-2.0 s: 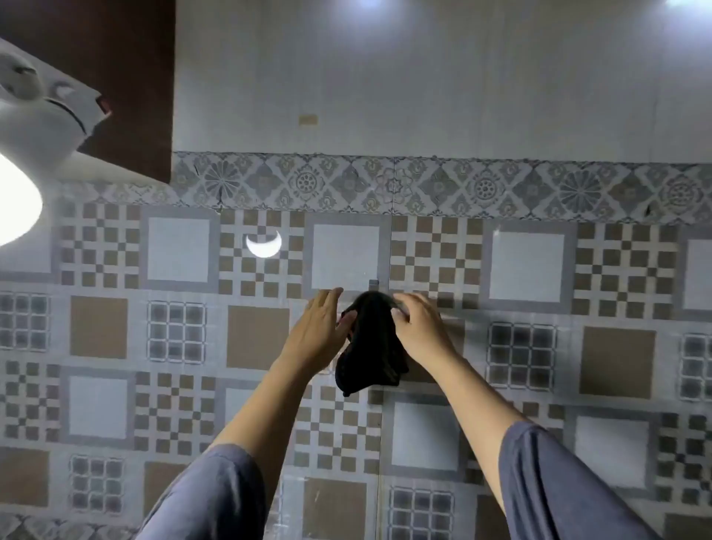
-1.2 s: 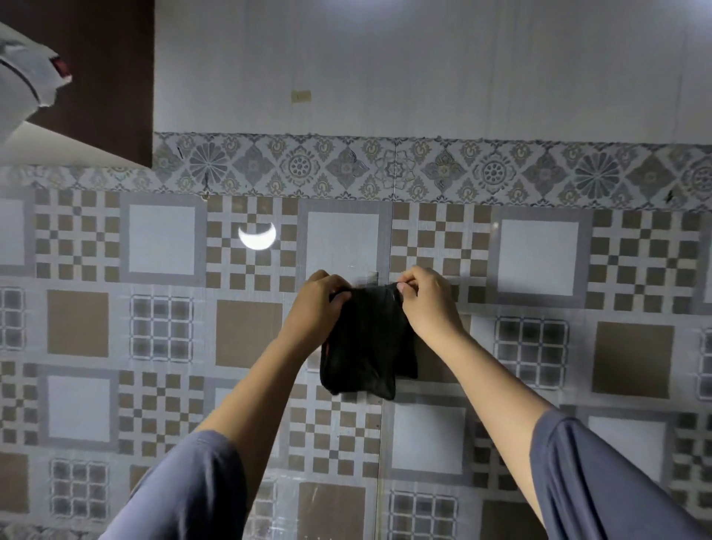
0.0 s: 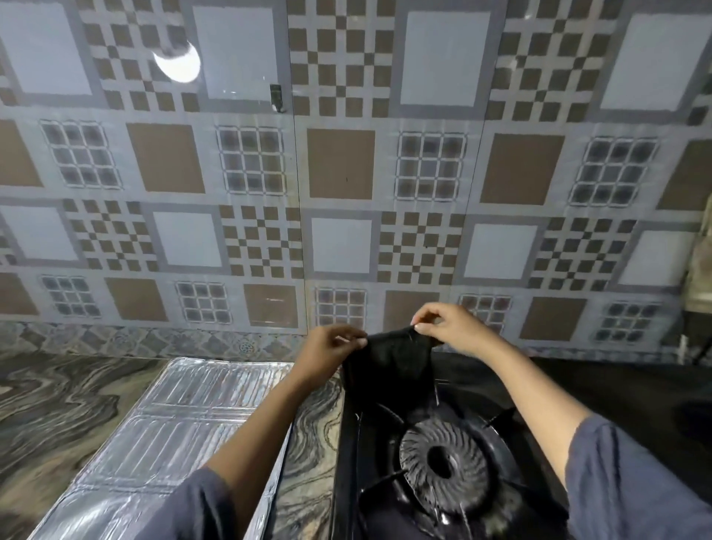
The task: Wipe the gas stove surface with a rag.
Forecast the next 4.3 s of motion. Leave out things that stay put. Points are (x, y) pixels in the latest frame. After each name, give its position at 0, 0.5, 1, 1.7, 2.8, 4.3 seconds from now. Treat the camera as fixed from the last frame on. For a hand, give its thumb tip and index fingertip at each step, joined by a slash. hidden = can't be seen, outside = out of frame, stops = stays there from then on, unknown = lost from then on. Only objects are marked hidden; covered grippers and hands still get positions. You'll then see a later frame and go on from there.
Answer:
black rag with red stripe: (388, 370) (366, 372) (357, 377) (371, 360) (366, 365) (451, 360)
left hand: (365, 341)/(367, 340) (349, 374)/(337, 358) (348, 389)/(346, 375) (353, 388)/(349, 364) (360, 367)/(363, 353) (412, 352)/(413, 352)
right hand: (412, 325)/(410, 328) (366, 360)/(350, 346) (350, 372)/(336, 356) (368, 348)/(354, 337) (364, 355)/(349, 346) (455, 347)/(447, 342)

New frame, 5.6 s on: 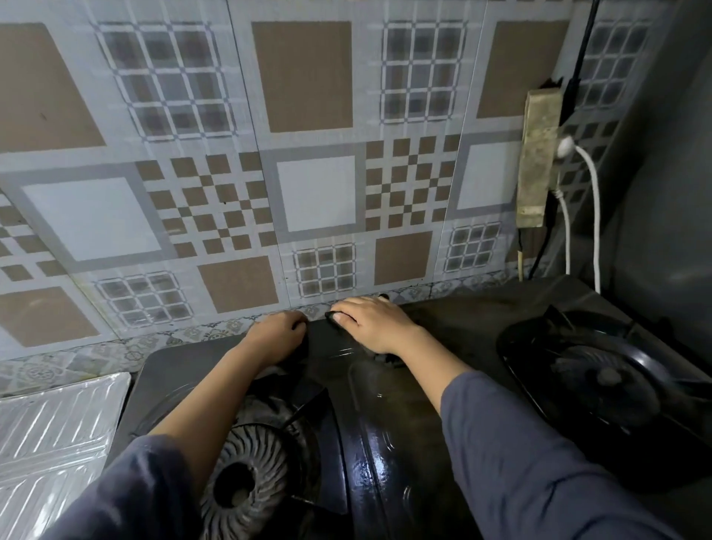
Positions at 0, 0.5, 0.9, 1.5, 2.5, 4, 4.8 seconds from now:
black rag with red stripe: (362, 330) (428, 319) (461, 310) (488, 309) (482, 315) (352, 349) (385, 368)
left hand: (301, 322)/(307, 324) (329, 318)/(330, 322) (331, 319)/(335, 318) (333, 318)/(337, 316) (337, 323)/(336, 306) (306, 342)/(306, 314) (318, 347)/(318, 319)
right hand: (336, 312)/(332, 306) (399, 297)/(395, 297) (436, 284)/(433, 285) (475, 273)/(475, 286) (464, 297)/(488, 281) (339, 351)/(324, 331) (373, 375)/(350, 358)

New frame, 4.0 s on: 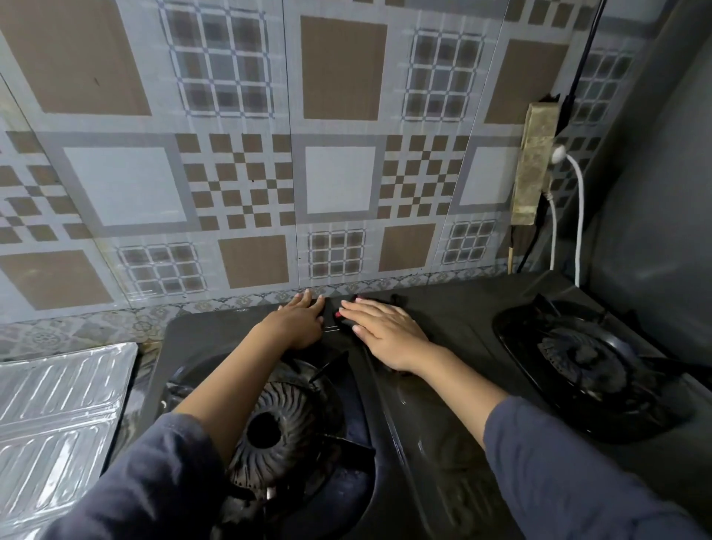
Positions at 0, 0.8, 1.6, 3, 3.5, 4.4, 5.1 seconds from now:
black rag with red stripe: (365, 322) (396, 338) (460, 332) (416, 374) (435, 388) (500, 404) (499, 420)
left hand: (321, 316)/(319, 291) (333, 320)/(331, 296) (402, 344)/(393, 317) (404, 425)/(378, 358) (402, 426)/(376, 359) (441, 467)/(421, 412) (447, 484)/(428, 445)
right hand: (354, 323)/(338, 306) (386, 343)/(364, 329) (448, 329)/(442, 308) (400, 379)/(377, 358) (426, 399)/(400, 380) (485, 408)/(469, 375) (481, 421)/(460, 386)

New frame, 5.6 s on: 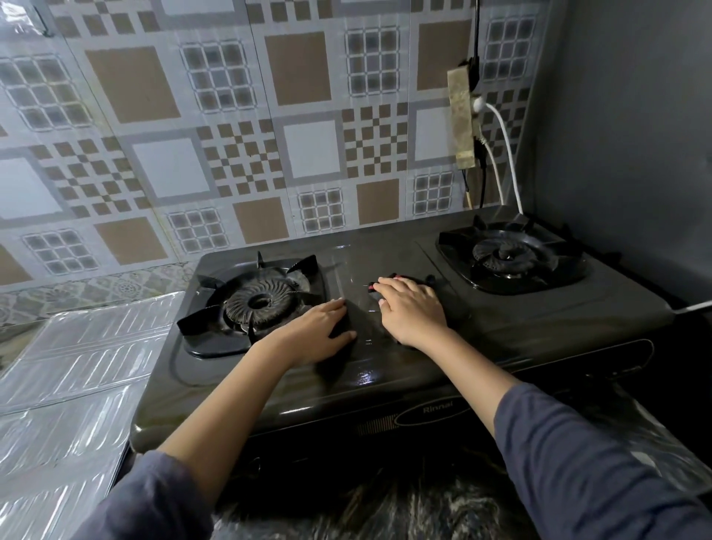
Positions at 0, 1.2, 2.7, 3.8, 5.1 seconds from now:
black rag with red stripe: (399, 296) (415, 310) (508, 327) (603, 320) (396, 366)
left hand: (358, 331)/(349, 300) (351, 333)/(348, 310) (416, 317)/(411, 291) (423, 308)/(419, 287) (309, 355)/(321, 328)
right hand: (382, 297)/(373, 279) (407, 315)/(389, 298) (497, 317)/(485, 301) (604, 304)/(598, 294) (383, 354)/(386, 338)

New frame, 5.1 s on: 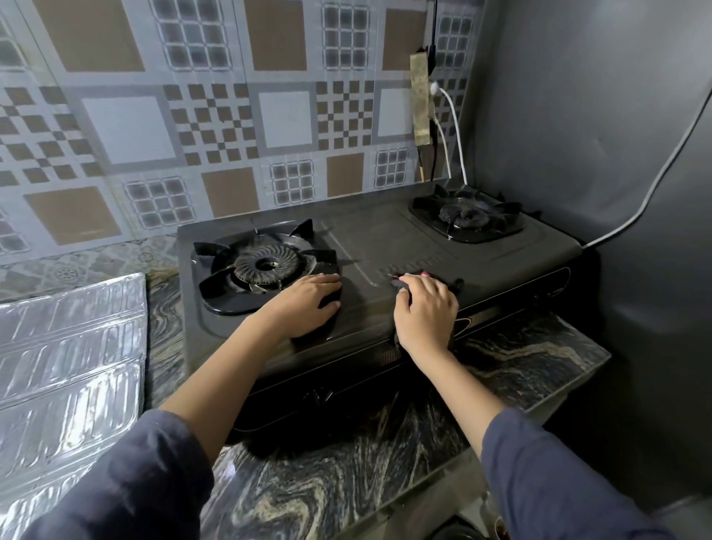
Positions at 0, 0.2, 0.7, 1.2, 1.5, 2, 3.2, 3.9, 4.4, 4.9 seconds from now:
black rag with red stripe: (414, 301) (399, 301) (389, 309) (367, 314) (339, 326) (295, 342) (236, 361) (202, 389) (208, 390) (260, 364)
left hand: (339, 301)/(340, 279) (328, 304)/(329, 277) (315, 310)/(321, 285) (284, 326)/(290, 305) (248, 389)/(257, 314) (203, 418)/(212, 319) (223, 406)/(195, 367) (228, 418)/(199, 390) (227, 418)/(204, 393) (229, 425)/(202, 393)
right hand: (405, 291)/(399, 282) (383, 293)/(377, 281) (375, 297)/(370, 286) (354, 300)/(349, 292) (326, 310)/(325, 300) (278, 326)/(282, 315) (210, 352)/(198, 328) (191, 389)/(168, 379) (203, 413)/(182, 406) (240, 369)/(234, 343)

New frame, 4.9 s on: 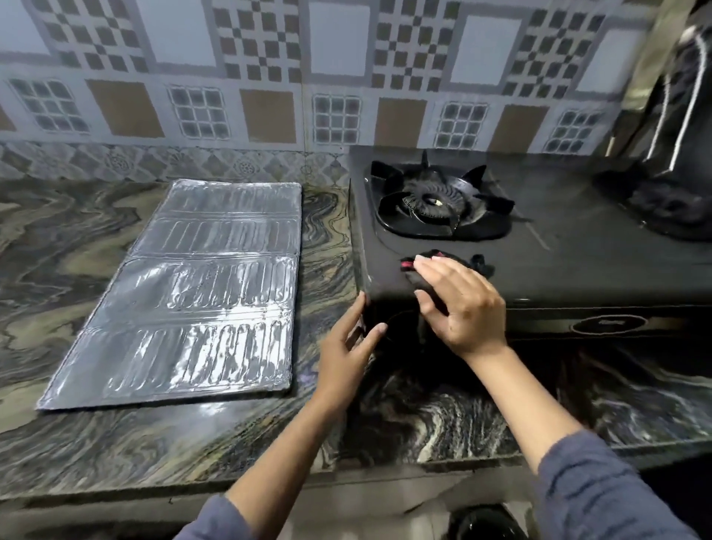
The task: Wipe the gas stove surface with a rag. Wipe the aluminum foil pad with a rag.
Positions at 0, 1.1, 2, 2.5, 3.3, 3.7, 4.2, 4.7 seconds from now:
black rag with red stripe: (436, 285) (389, 273) (252, 225) (271, 220) (286, 196) (252, 192) (199, 192) (204, 196)
left hand: (384, 328)/(365, 294) (343, 304)/(351, 285) (168, 237)/(162, 223) (167, 238)/(163, 225) (166, 234)/(164, 222) stops
right hand: (419, 283)/(415, 259) (377, 242)/(374, 243) (250, 216)/(265, 218) (267, 211)/(282, 204) (275, 188)/(284, 183) (239, 187)/(247, 181) (186, 190)/(185, 180) (198, 197)/(192, 192)

